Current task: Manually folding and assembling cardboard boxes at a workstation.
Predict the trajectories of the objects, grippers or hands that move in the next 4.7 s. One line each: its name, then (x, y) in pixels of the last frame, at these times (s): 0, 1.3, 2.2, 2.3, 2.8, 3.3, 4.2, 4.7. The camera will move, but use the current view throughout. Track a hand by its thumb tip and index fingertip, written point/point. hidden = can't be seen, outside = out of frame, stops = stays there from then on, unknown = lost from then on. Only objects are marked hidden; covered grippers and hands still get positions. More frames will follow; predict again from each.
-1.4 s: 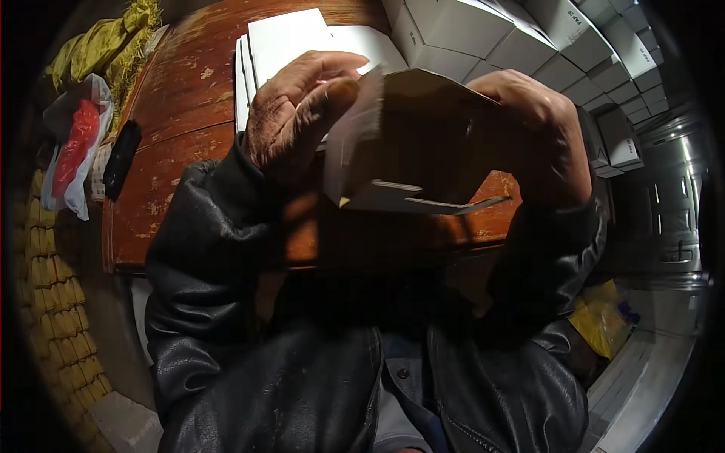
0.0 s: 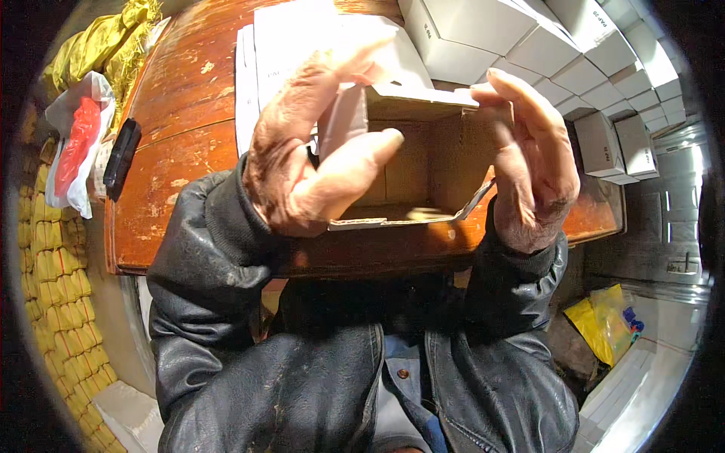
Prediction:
white cardboard box: (406, 155) (384, 152) (389, 152) (388, 151) (381, 160) (383, 153) (378, 158) (389, 155)
left hand: (378, 146)/(375, 54) (354, 97)/(347, 73) (358, 112)/(388, 61) (349, 109)/(384, 75) (342, 105)/(395, 87) (333, 100)/(374, 71) (377, 127)/(393, 86) (356, 97)/(385, 63)
right hand: (489, 125)/(492, 86) (434, 160)/(477, 106) (440, 140)/(481, 69) (437, 136)/(452, 90) (435, 157)/(433, 100) (431, 156)/(433, 113) (453, 137)/(451, 96) (427, 222)/(457, 95)

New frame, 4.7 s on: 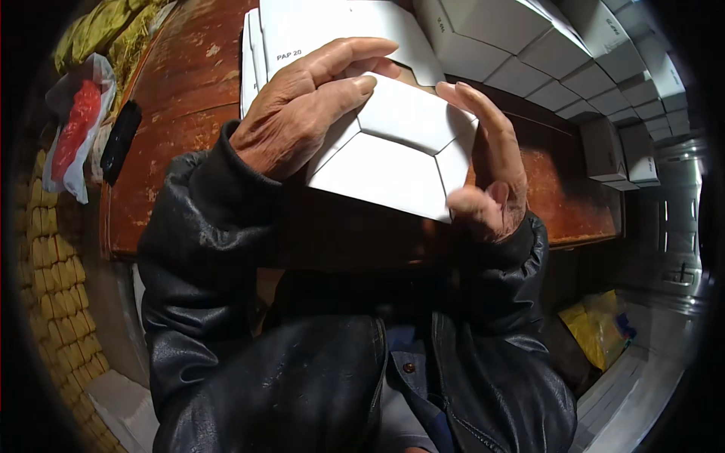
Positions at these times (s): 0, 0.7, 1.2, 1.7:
white cardboard box: (395, 145) (452, 169) (584, 163) (584, 155)
left hand: (365, 83)/(393, 52) (323, 73)/(349, 31) (327, 79)/(338, 49) (332, 94)/(347, 62)
right hand: (433, 214)/(466, 88) (447, 246)/(510, 157) (579, 197)/(612, 183) (576, 181)/(611, 179)

